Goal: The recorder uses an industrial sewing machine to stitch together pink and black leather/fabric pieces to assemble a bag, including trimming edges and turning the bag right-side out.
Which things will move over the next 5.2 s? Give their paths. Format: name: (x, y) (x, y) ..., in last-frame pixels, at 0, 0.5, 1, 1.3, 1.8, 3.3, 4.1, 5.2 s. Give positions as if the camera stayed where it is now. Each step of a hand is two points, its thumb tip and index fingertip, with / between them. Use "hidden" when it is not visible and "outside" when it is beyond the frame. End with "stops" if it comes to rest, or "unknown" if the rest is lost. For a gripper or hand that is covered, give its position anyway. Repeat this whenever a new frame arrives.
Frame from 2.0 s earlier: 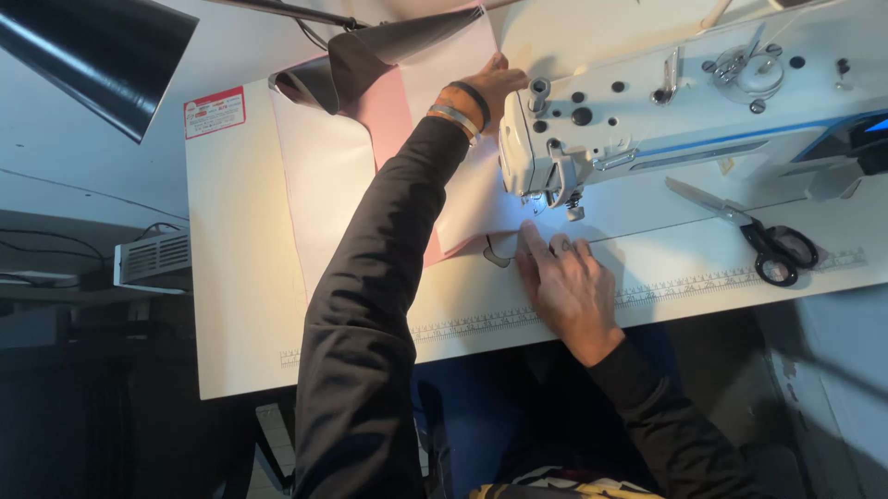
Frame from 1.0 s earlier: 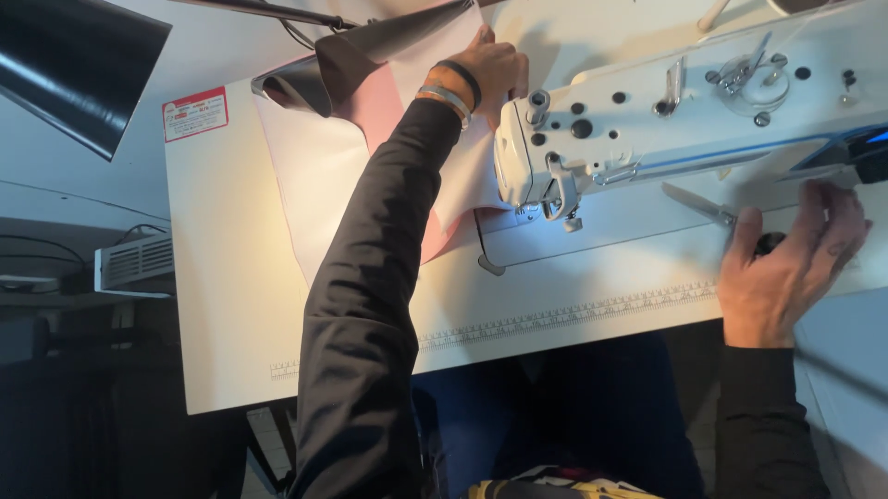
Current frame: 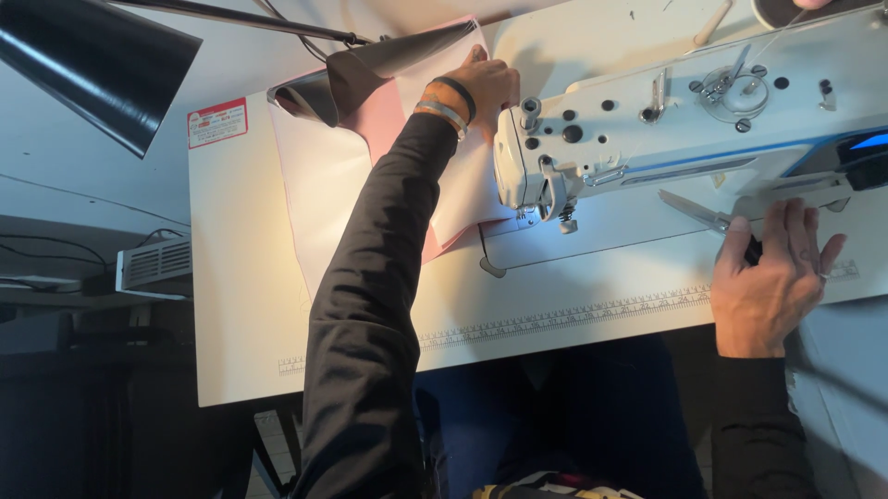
pink, white and black leather bag: (386, 130) (380, 135) (381, 217) (365, 298) (359, 310) outside (159, 426) (365, 360)
black-handled scissors: (724, 226) (724, 226) (724, 226) (724, 226) (724, 226) outside (488, 420) (542, 473)
left hand: (485, 142)/(492, 119) (480, 145)/(490, 114) (463, 180)/(459, 152) (431, 203)/(419, 181) (433, 223)/(418, 197) (235, 496)/(230, 491) (305, 411)/(268, 406) (450, 420)/(479, 375)
right hand: (747, 234)/(771, 213) (726, 234)/(788, 197) (719, 248)/(780, 222) (774, 295)/(784, 282) (799, 323)/(813, 308) (414, 476)/(408, 465) (523, 408)/(506, 403) (538, 476)/(543, 457)

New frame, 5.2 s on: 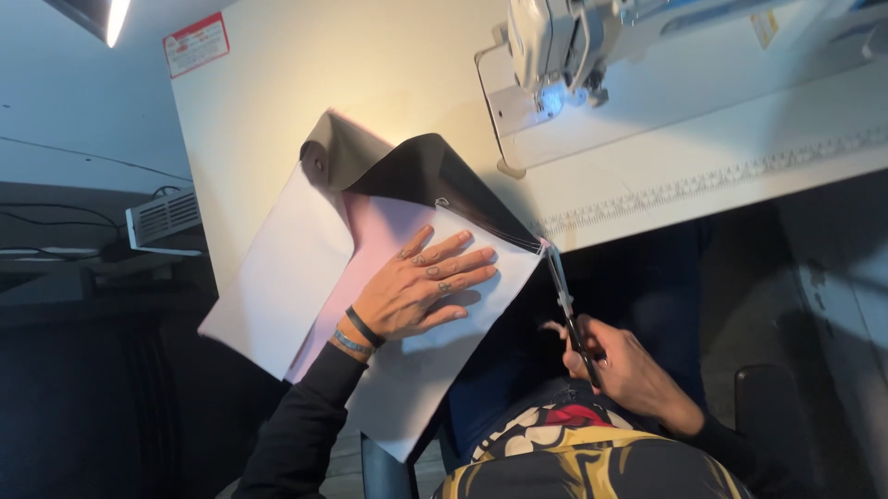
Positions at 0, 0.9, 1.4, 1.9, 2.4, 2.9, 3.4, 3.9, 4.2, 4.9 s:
pink, white and black leather bag: (372, 263) (364, 274) (371, 260) (377, 262) (348, 256) (340, 266) (338, 261) (343, 263) (348, 263) (351, 267)
black-handled scissors: (570, 316) (557, 327) (557, 326) (549, 329) (538, 338) (530, 336) (539, 337) (529, 348) (523, 351) (516, 356)
left hand: (466, 315)/(492, 265) (453, 320)/(489, 287) (459, 276)/(463, 234) (463, 276)/(454, 263) (440, 292)/(438, 299) (438, 290)/(437, 287) (437, 294)/(434, 297) (442, 305)/(435, 319) (445, 308)/(430, 326) (445, 314)/(447, 315)
right hand: (562, 359)/(564, 345) (558, 349)/(554, 341) (552, 358)/(542, 351) (543, 363)/(536, 354) (548, 367)/(549, 360) (553, 366)/(553, 344) (565, 367)/(575, 362) (557, 378)/(568, 375) (546, 379)/(553, 373) (538, 392)/(556, 383)

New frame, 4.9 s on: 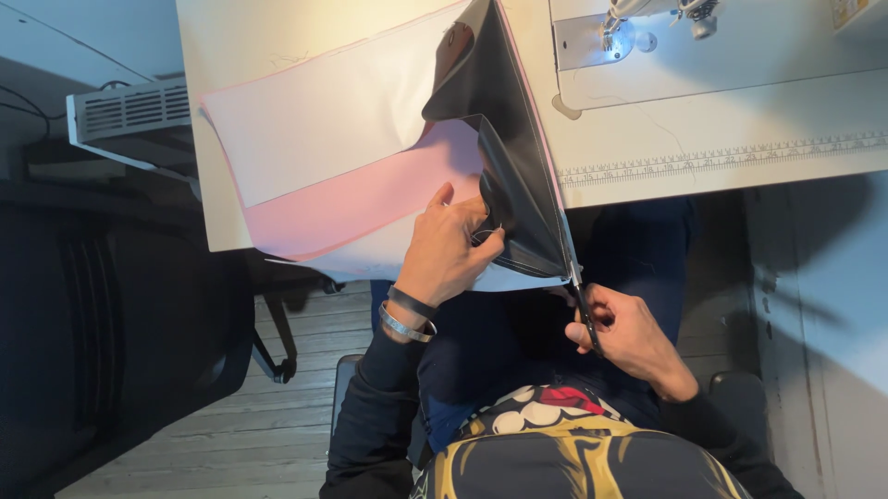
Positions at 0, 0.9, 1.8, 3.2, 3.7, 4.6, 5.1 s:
pink, white and black leather bag: (402, 166) (402, 169) (410, 170) (438, 186) (423, 191) (434, 202) (434, 209)
black-handled scissors: (576, 277) (569, 274) (566, 254) (558, 265) (555, 255) (564, 245) (568, 242)
left hand: (498, 230)/(497, 233) (497, 234)/(494, 235) (497, 245)/(484, 242) (484, 229)/(490, 204) (476, 239)/(485, 216) (476, 255)/(491, 225) (478, 265)/(499, 234)
right hand: (566, 328)/(581, 323) (555, 311)/(573, 322) (547, 291)/(561, 303) (539, 304)/(549, 311) (537, 298)/(546, 301) (542, 288)/(559, 286) (545, 285)/(563, 285)

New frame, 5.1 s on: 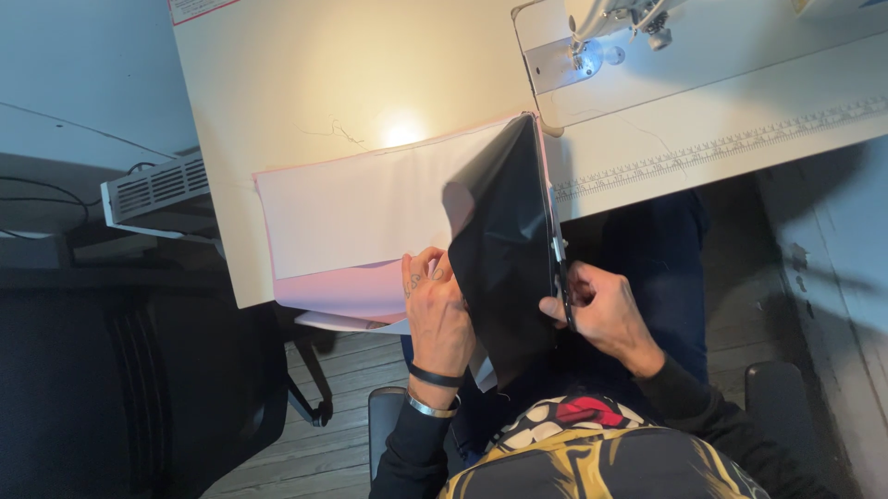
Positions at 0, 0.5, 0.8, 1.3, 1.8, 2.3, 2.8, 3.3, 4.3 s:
pink, white and black leather bag: (423, 249) (431, 233) (439, 240) (458, 231) (478, 265) (505, 275) (515, 279) (518, 288) (528, 290)
black-handled scissors: (559, 259) (560, 249) (561, 243) (584, 238) (608, 252) (631, 252) (644, 246) (657, 245) (659, 246)
left hand: (473, 295)/(488, 263) (396, 208)/(397, 196) (508, 167)/(495, 121) (514, 152)/(504, 130) (538, 176)/(519, 151) (566, 180)/(549, 145) (571, 177)/(546, 146) (571, 190)/(555, 149) (583, 198)/(571, 156)
right hand: (544, 303)/(562, 301) (545, 294)/(569, 296) (548, 294)/(585, 285) (565, 307)/(602, 266) (581, 314)/(619, 272) (603, 309)/(650, 278) (615, 296)/(663, 279) (629, 309)/(666, 267) (632, 303)/(680, 271)

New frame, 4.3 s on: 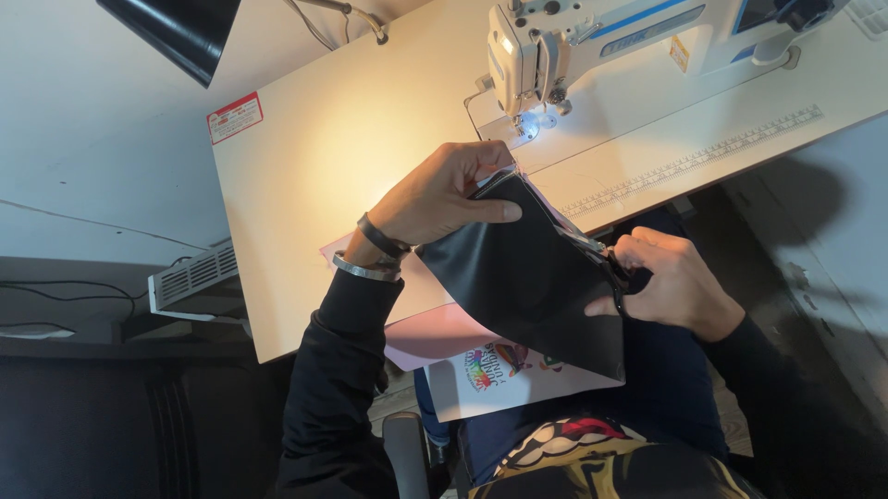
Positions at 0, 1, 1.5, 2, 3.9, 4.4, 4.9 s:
pink, white and black leather bag: (490, 294) (497, 296) (493, 302) (470, 298) hidden hidden (323, 433)
black-handled scissors: (602, 255) (606, 240) (607, 237) (619, 254) (812, 85) hidden hidden
left hand: (520, 215)/(509, 187) (533, 217)/(520, 195) (552, 233)/(537, 200) (561, 229)/(541, 215) unknown
right hand: (596, 310)/(628, 276) (589, 290)/(633, 263) (590, 285)/(641, 259) (610, 307)/(631, 268) (711, 197)/(728, 182) (596, 285)/(608, 276) (466, 320)/(472, 287)

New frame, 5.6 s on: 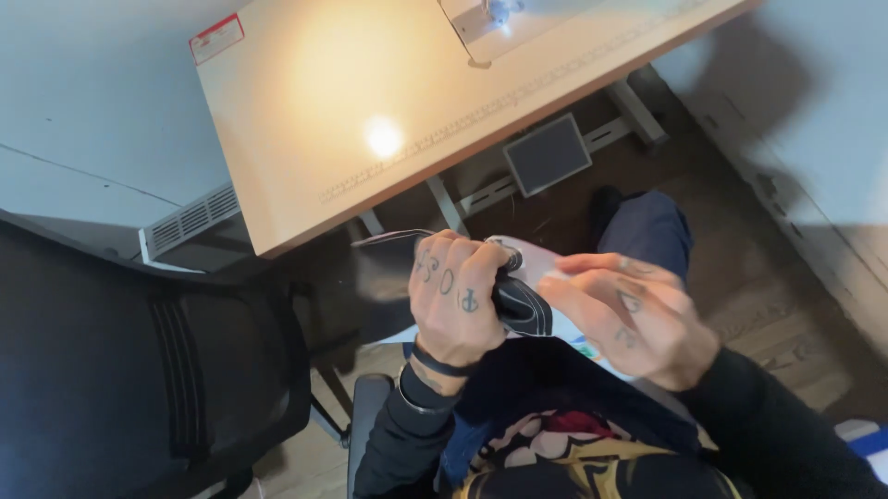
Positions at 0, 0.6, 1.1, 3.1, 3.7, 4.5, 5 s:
pink, white and black leather bag: (506, 298) (539, 403) (565, 438) (631, 360) (646, 378) (655, 369) (658, 388)
left hand: (510, 257)/(499, 237) (504, 385)/(503, 340) (540, 409)/(491, 373) (464, 292)/(426, 286) (504, 324)/(509, 301) (518, 339)/(511, 298) (511, 319)/(482, 291)
right hand: (573, 299)/(552, 276) (662, 479)/(633, 451) outside/(663, 497) (710, 295)/(751, 235) (535, 255)/(550, 230) (563, 283)/(542, 257) (548, 297)/(512, 277)

